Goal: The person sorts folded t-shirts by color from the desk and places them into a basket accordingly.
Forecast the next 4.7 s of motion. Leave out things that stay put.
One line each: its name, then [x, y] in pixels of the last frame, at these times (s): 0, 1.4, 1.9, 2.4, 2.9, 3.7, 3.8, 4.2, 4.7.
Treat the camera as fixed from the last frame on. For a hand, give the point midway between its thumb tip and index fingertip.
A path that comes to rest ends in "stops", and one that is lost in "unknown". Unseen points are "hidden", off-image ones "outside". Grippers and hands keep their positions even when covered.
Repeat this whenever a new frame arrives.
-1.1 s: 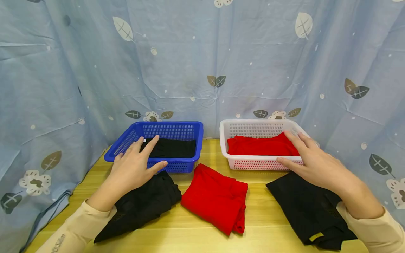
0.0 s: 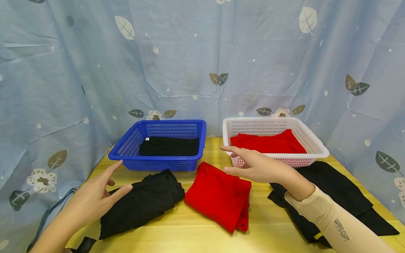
left hand: [126, 174] [111, 208] [114, 206] [119, 201] [123, 199] [122, 204] [122, 204] [120, 201] [119, 197]
right hand: [221, 160] [171, 177] [162, 182] [156, 186] [156, 192] stops

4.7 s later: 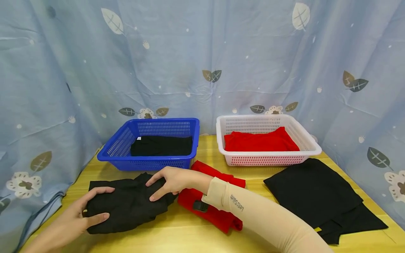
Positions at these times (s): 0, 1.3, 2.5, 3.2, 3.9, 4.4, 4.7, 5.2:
plain black folded t-shirt: [128, 203] [126, 185] [141, 146] [153, 128] [162, 113] [163, 126] [160, 132] [156, 139]
left hand: [110, 200] [102, 179] [116, 136] [130, 113] [142, 104] [146, 118] [145, 126] [138, 136]
right hand: [145, 194] [147, 176] [163, 141] [170, 119] [177, 107] [177, 120] [174, 129] [169, 137]

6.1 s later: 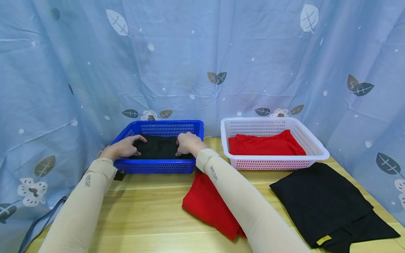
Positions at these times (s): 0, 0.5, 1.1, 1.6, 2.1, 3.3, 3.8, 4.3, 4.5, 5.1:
black folded t-shirt with yellow tag: [329, 202] [329, 202] [329, 202] [329, 202] [329, 202] [329, 202] [329, 202] [329, 202] [329, 202] [335, 210]
left hand: [141, 148] [143, 149] [143, 147] [148, 144] [159, 141] [224, 158] [259, 181] [284, 208] [290, 216] [295, 219]
right hand: [175, 150] [175, 150] [172, 150] [173, 146] [184, 142] [249, 147] [294, 157] [335, 173] [344, 181] [342, 192]

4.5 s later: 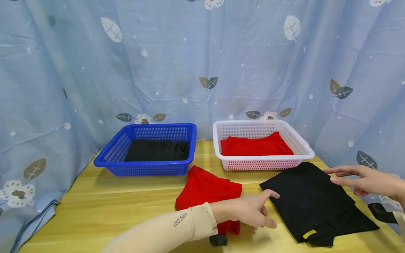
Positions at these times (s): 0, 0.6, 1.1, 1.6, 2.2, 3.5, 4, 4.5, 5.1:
black folded t-shirt with yellow tag: [315, 201] [315, 203] [309, 205] [296, 204] [294, 205] [293, 204] [294, 201] [299, 195] [300, 191]
left hand: [277, 212] [282, 214] [278, 211] [264, 204] [265, 201] [266, 202] [269, 196] [273, 190] [273, 183]
right hand: [326, 178] [325, 188] [319, 191] [316, 192] [312, 189] [306, 194] [308, 190] [314, 185] [319, 178]

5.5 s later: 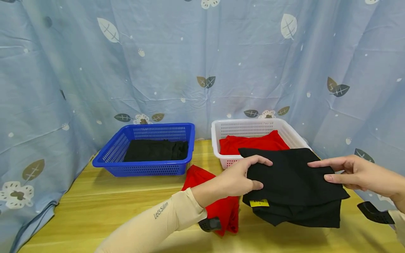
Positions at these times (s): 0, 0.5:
black folded t-shirt with yellow tag: [290, 183] [273, 165]
left hand: [267, 176] [246, 160]
right hand: [316, 170] [298, 153]

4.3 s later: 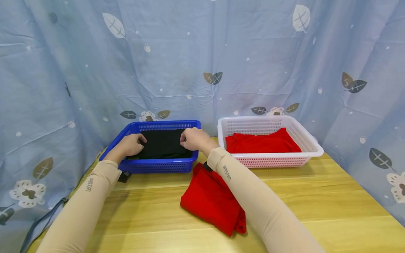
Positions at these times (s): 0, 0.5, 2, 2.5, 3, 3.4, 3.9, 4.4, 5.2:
red folded t-shirt: [212, 200] [212, 200] [212, 200] [212, 200] [218, 199] [219, 202] [222, 207] stops
left hand: [141, 144] [146, 146] [189, 176] [194, 187] [198, 191] [199, 195] [202, 201] [206, 204] [206, 206]
right hand: [180, 144] [178, 147] [223, 165] [240, 190] [238, 203] [238, 204] [238, 205] [236, 206] [234, 208]

